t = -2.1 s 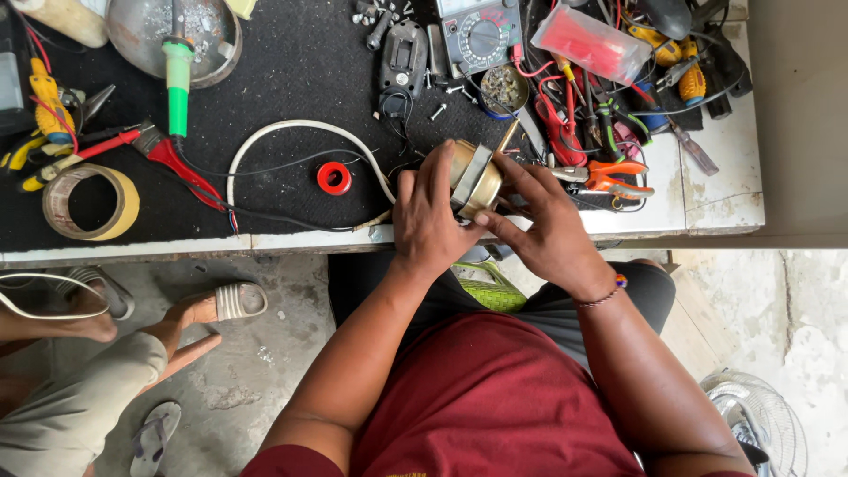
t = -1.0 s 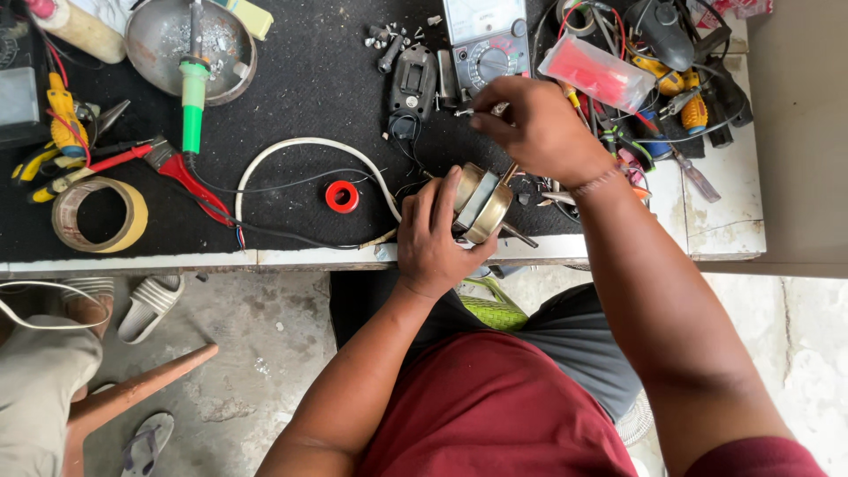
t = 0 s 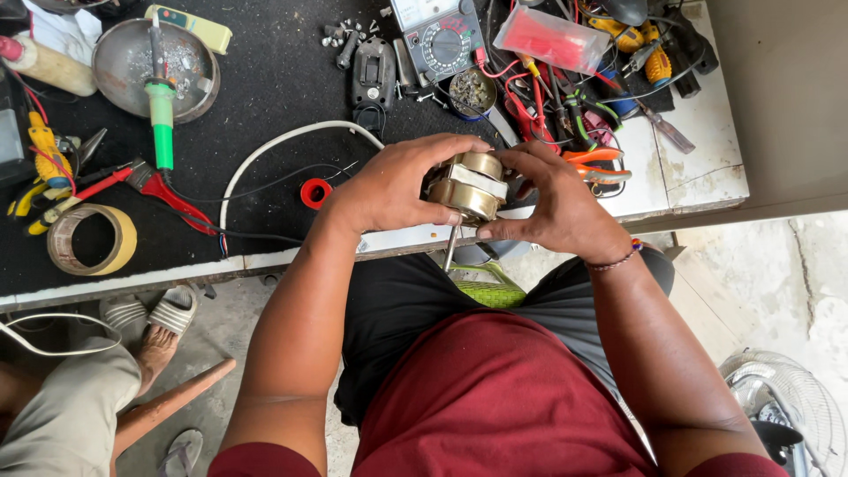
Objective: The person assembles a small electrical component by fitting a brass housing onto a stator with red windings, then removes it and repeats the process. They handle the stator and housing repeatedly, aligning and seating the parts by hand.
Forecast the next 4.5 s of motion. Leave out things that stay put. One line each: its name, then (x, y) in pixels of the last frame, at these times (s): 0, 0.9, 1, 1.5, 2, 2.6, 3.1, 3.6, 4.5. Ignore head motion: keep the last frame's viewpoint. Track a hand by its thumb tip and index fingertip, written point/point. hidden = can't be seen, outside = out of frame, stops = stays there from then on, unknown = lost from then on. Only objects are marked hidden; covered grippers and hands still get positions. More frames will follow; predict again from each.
motor stator with red windings and white cable: (474, 179) (462, 176) (460, 173) (461, 171) (455, 172) (451, 175) (448, 175) (449, 178) (439, 182)
brass motor housing cover: (466, 201) (484, 167) (483, 168) (484, 172) (479, 176) (476, 179) (471, 178) (469, 181) (462, 189)
small silver screw: hidden hidden hidden hidden (550, 162) (483, 135) (432, 113) stops
left hand: (458, 221)/(483, 144) (457, 214)/(436, 175) (464, 220)/(435, 170) (495, 210)/(436, 155) (477, 208)/(431, 158) (465, 210)/(427, 162) (464, 211)/(420, 160) (463, 209)/(455, 166) (431, 203)/(438, 194)
right hand: (478, 236)/(493, 160) (457, 211)/(503, 171) (461, 210)/(499, 169) (486, 209)/(491, 183) (544, 178)/(552, 145) (462, 110)/(446, 103) (463, 105)/(469, 95) (461, 230)/(483, 142) (441, 228)/(480, 148)

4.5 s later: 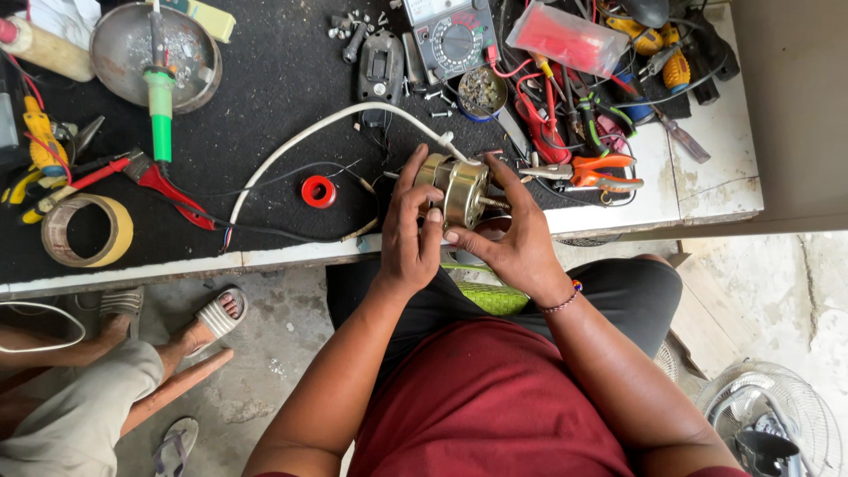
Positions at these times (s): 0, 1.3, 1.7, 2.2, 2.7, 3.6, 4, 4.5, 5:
brass motor housing cover: (468, 195) (481, 195) (483, 195) (497, 200) (542, 200) (558, 77) stops
left hand: (436, 209)/(443, 199) (437, 200)/(444, 184) (455, 203)/(446, 185) stops
right hand: (444, 234)/(488, 152) (460, 230)/(502, 162) (463, 229)/(502, 164) (476, 234)/(513, 168) (546, 226)/(542, 173) (566, 66)/(571, 59) (503, 210)/(497, 182) (486, 206)/(480, 193) (488, 221)/(508, 189)

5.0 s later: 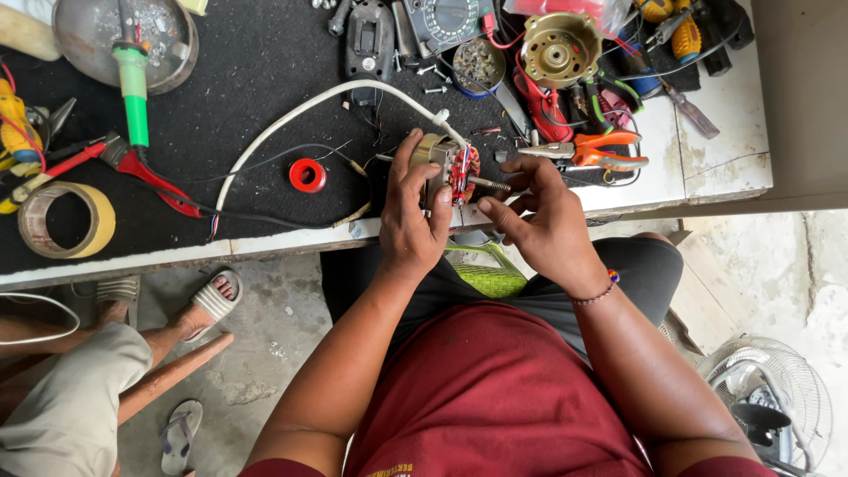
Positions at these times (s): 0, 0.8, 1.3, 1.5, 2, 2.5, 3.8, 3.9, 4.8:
motor stator with red windings and white cable: (449, 170) (450, 168) (449, 169) (447, 168) (465, 168) (468, 208) (479, 230) (479, 230) (471, 234)
left hand: (447, 188)/(440, 169) (443, 187)/(436, 167) (438, 188)/(414, 134) (433, 179)/(400, 125) (424, 176)/(403, 126) (428, 213)/(425, 173) (452, 242)/(437, 199) (448, 245)/(434, 202) (477, 266)/(450, 186)
right hand: (484, 204)/(506, 169) (457, 203)/(480, 155) (444, 222)/(473, 150) (439, 218)/(469, 152) (453, 217)/(493, 125) (469, 269)/(495, 156) (478, 276)/(498, 186) (477, 276)/(499, 184) (470, 275)/(492, 183)

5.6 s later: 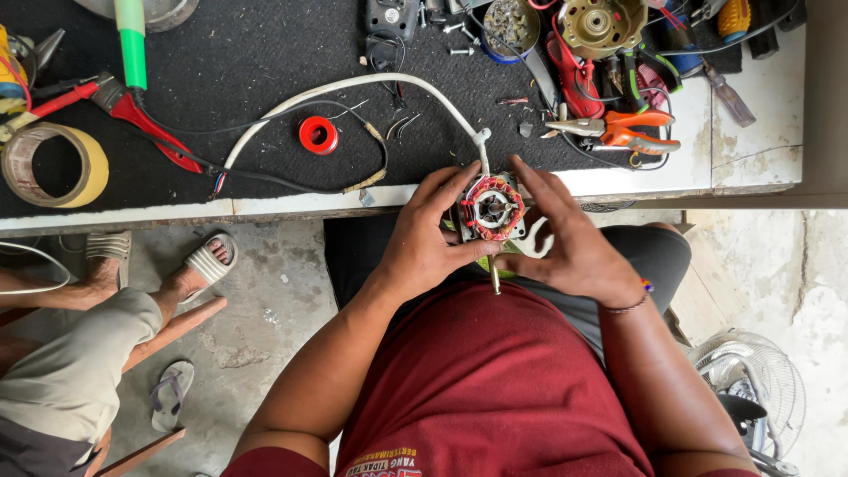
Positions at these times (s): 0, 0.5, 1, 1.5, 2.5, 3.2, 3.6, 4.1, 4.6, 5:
motor stator with red windings and white cable: (492, 208) (488, 210) (488, 209) (488, 209) (490, 209) (490, 210) (491, 209) (502, 214) (506, 202) (509, 197)
left hand: (498, 249)/(478, 160) (500, 253)/(476, 163) (500, 252)/(477, 161) (501, 252)/(477, 162) (501, 252)/(477, 162) (499, 253)/(477, 161) (501, 253)/(478, 162) (517, 265)/(484, 159) (516, 266)/(468, 145) (476, 209)/(471, 171)
right hand: (497, 266)/(513, 158) (492, 186)/(494, 166) (491, 173)/(499, 160) (492, 192)/(494, 160) (489, 178)/(494, 161) (531, 194)/(526, 157) (503, 238)/(516, 173) (520, 233)/(521, 166) (536, 208)/(529, 143) (533, 206)/(530, 135)

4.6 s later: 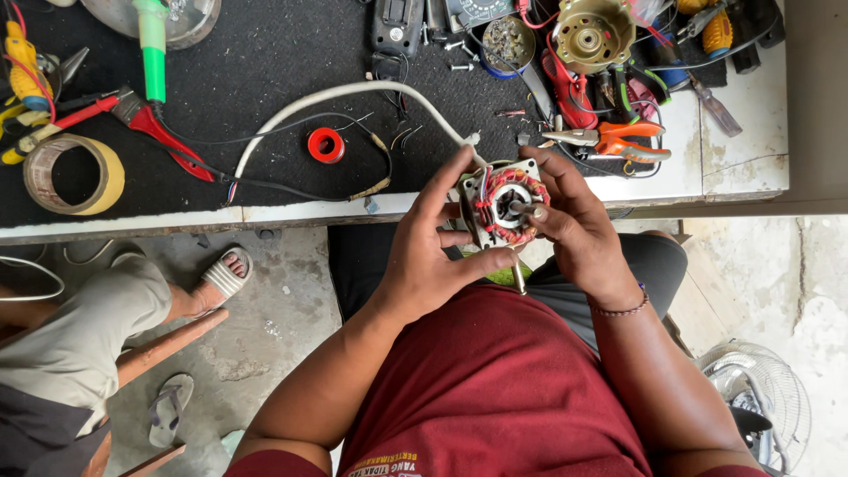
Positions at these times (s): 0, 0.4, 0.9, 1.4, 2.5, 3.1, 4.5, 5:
motor stator with red windings and white cable: (506, 204) (508, 201) (508, 203) (511, 224) (530, 208) (536, 207) (526, 194) (525, 198)
brass motor housing cover: (594, 34) (594, 34) (594, 34) (594, 36) (695, 208) (719, 207) (573, 206) (562, 208)
left hand: (516, 263)/(469, 150) (478, 212)/(472, 177) (502, 225)/(477, 148) (498, 237)/(469, 151) (506, 214)/(475, 145) (510, 207)/(484, 146) stops
right hand: (535, 211)/(527, 150) (532, 209)/(528, 142) (533, 209)/(528, 152) (614, 78)/(610, 35) (699, 242)/(731, 174) (741, 265)/(691, 141) (532, 265)/(605, 142) (524, 262)/(585, 154)

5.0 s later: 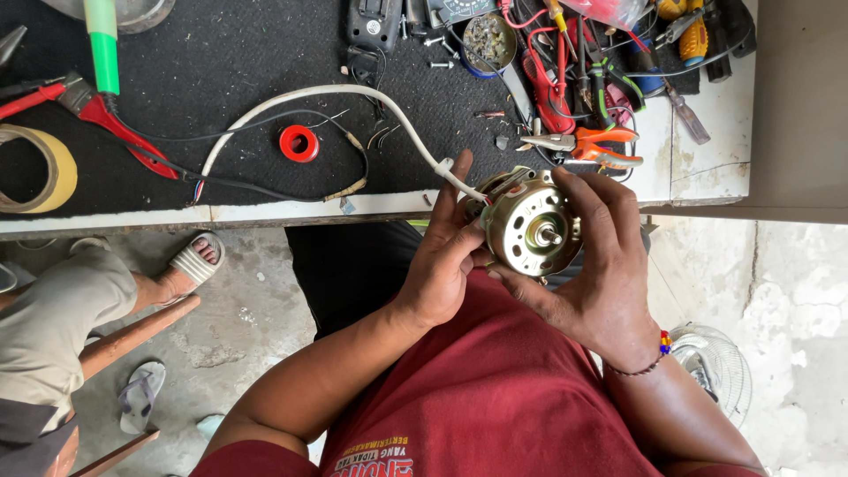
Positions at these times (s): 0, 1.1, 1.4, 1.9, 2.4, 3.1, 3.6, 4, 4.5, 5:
brass motor housing cover: (535, 229) (534, 228) (531, 232) (537, 235) (539, 232) (535, 230) (541, 229) (543, 232) (530, 240) (530, 254)
left hand: (486, 223)/(466, 156) (475, 214)/(465, 159) (471, 215)/(462, 161) (476, 214)/(467, 160) (478, 215)/(465, 159) (475, 212)/(466, 159) (479, 213)/(465, 157) (482, 214)/(472, 161) (515, 272)/(471, 164) (515, 284)/(466, 167)
right hand: (497, 277)/(559, 173) (499, 268)/(551, 176) (496, 276)/(548, 181) (506, 281)/(549, 189) (505, 274)/(559, 177) (499, 267)/(556, 175) (499, 266)/(567, 176) (504, 271)/(567, 180) (498, 285)/(548, 196) (550, 278)/(540, 183)

